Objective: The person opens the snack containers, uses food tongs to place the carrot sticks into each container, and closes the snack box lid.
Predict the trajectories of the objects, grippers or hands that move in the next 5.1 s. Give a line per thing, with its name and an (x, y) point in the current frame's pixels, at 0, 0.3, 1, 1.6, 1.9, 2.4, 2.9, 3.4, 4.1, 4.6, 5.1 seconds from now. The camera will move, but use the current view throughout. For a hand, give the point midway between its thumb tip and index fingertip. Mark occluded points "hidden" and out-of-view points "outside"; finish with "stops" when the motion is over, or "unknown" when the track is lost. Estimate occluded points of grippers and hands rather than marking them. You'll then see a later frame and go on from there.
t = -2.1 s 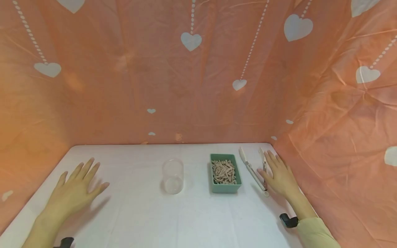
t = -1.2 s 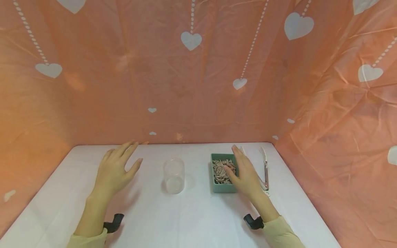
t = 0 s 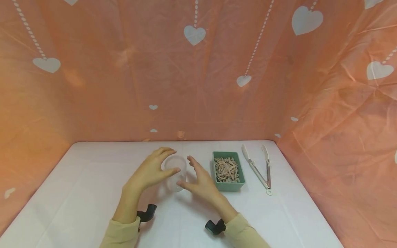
right hand: (181, 169) (176, 171) (175, 173) (175, 174) (175, 174) (176, 173) (177, 172) (175, 174) (177, 175) (176, 173) (178, 172)

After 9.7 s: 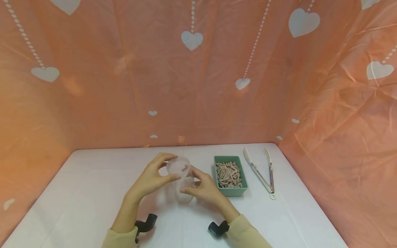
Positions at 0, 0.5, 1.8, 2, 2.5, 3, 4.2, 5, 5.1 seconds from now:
round translucent lid: (178, 166) (176, 163) (142, 186) (142, 190) (145, 197) (144, 197) hidden hidden hidden
left hand: (176, 167) (174, 163) (140, 180) (141, 187) (143, 197) (144, 197) (178, 174) (181, 177) (181, 177)
right hand: (180, 177) (181, 177) (180, 185) (180, 185) (180, 185) (181, 183) (261, 160) (264, 175) (264, 175)

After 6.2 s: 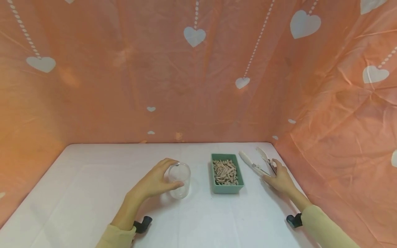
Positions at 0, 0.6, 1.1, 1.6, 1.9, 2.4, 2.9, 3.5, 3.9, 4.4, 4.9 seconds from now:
white-tipped metal tongs: (262, 167) (267, 158) (267, 161) (257, 170) (251, 172) (248, 172) (248, 171) (249, 170) (253, 168) (255, 164) (258, 160)
small bunch of brownish sticks: hidden hidden hidden hidden hidden hidden hidden (219, 173) (223, 170) (223, 164) (224, 160)
right hand: (266, 169) (273, 161) (272, 162) (261, 170) (256, 172) (253, 171) (254, 172) (256, 171) (259, 170) (261, 166) (263, 162)

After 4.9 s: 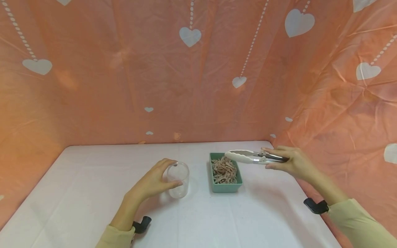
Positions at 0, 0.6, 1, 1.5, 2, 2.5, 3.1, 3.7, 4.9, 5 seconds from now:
white-tipped metal tongs: (256, 158) (244, 151) (228, 152) (208, 159) (203, 164) (205, 164) (235, 161) (247, 167) (238, 165) (238, 164)
small bunch of brownish sticks: (223, 159) (210, 154) (193, 157) (177, 168) (173, 173) hidden hidden hidden hidden hidden
right hand: (262, 160) (253, 154) (236, 152) (216, 160) (210, 164) (214, 163) (241, 162) (254, 167) (243, 166) (242, 166)

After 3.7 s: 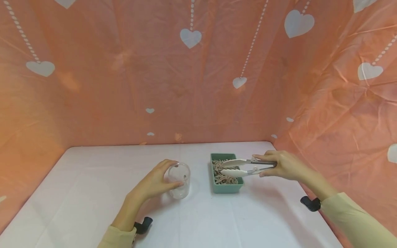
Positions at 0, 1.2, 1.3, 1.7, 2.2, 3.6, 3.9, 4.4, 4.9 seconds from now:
white-tipped metal tongs: (248, 167) (239, 165) (239, 165) (240, 166) (243, 165) (248, 158) (246, 155) (232, 151) (214, 153)
small bunch of brownish sticks: hidden hidden hidden (217, 165) (219, 164) (223, 156) (221, 153) (208, 151) (189, 155)
right hand: (255, 168) (244, 166) (243, 167) (245, 167) (250, 167) (254, 162) (254, 160) (241, 155) (224, 156)

